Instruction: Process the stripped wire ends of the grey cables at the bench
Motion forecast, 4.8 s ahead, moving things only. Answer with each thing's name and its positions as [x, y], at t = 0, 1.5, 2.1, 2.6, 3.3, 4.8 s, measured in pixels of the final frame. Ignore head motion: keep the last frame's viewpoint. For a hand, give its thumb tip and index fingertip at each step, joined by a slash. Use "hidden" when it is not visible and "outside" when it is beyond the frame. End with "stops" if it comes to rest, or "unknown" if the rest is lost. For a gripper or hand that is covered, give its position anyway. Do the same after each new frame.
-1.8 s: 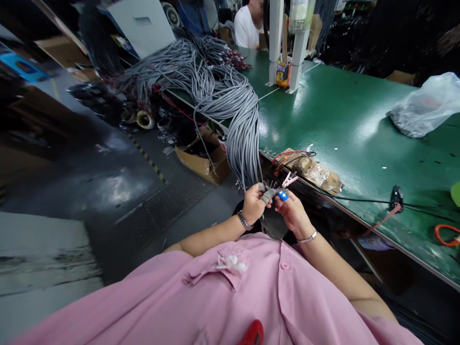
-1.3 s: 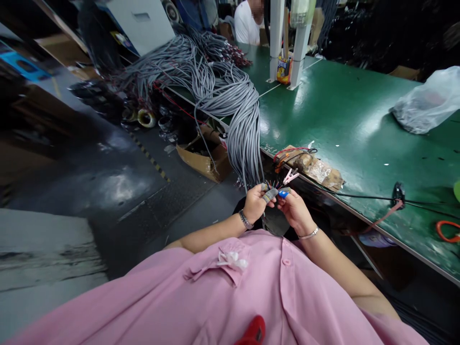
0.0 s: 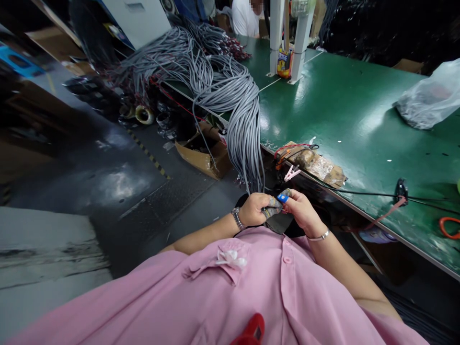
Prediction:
grey cable with stripped wire ends: [276, 205] [275, 204] [272, 199] [274, 205] [274, 203] [276, 187]
left hand: [279, 214]/[281, 211] [278, 211]/[281, 209] [271, 189]/[273, 193] [280, 206]/[275, 206] [280, 202]/[275, 206] [282, 185]/[278, 189]
right hand: [279, 196]/[282, 201] [278, 198]/[281, 199] [281, 196]/[280, 197] [280, 199]/[280, 201] [279, 196]/[281, 198] [306, 168]/[291, 176]

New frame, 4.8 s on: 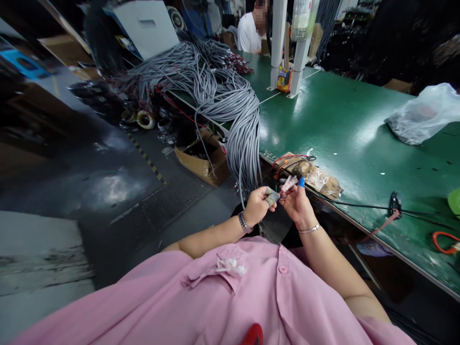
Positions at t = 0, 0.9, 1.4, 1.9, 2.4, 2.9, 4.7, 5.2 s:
grey cable with stripped wire ends: [273, 197] [274, 195] [273, 201] [249, 204] [242, 227] [210, 267] hidden hidden
left hand: [280, 196]/[276, 199] [277, 192]/[281, 194] [273, 197]/[275, 199] [254, 194]/[251, 197] [246, 210]/[251, 206] [159, 267]/[168, 257] [58, 116]/[74, 129] [115, 60]/[131, 77]
right hand: [302, 179]/[288, 187] [294, 179]/[287, 186] [301, 180]/[289, 188] [299, 201]/[295, 206] [301, 226]/[300, 226] [310, 275]/[311, 274] [234, 99]/[240, 100] unknown

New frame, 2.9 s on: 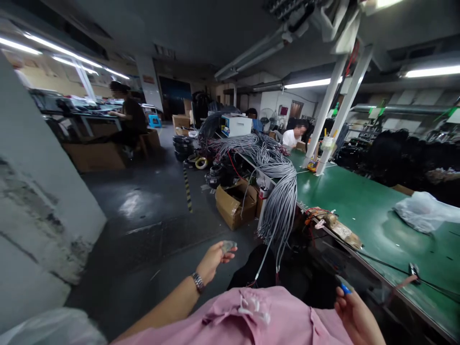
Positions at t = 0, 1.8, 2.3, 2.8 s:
left hand: [233, 246]/[235, 245] [225, 156]/[224, 162] [250, 144]/[249, 149] [272, 143]/[272, 145]
right hand: [342, 289]/[342, 290] [293, 168]/[294, 169] unknown

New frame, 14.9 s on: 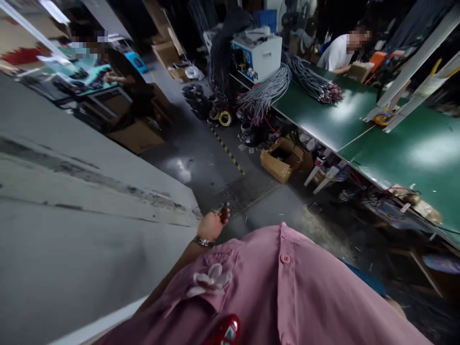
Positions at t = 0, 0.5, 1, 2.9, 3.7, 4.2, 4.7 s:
left hand: [220, 212]/[225, 208] [236, 155]/[239, 155] unknown

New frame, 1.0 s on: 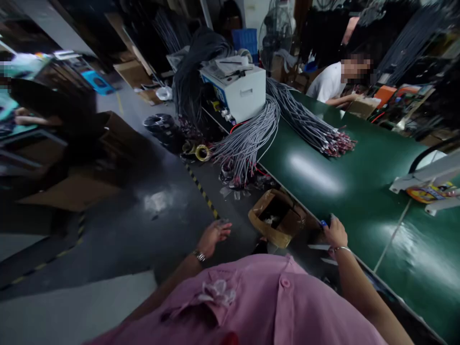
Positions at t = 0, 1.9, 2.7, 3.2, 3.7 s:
right hand: [325, 224]/[331, 218] [317, 124]/[318, 116] [321, 120]/[322, 115] [331, 115]/[332, 115] [331, 115]/[334, 116]

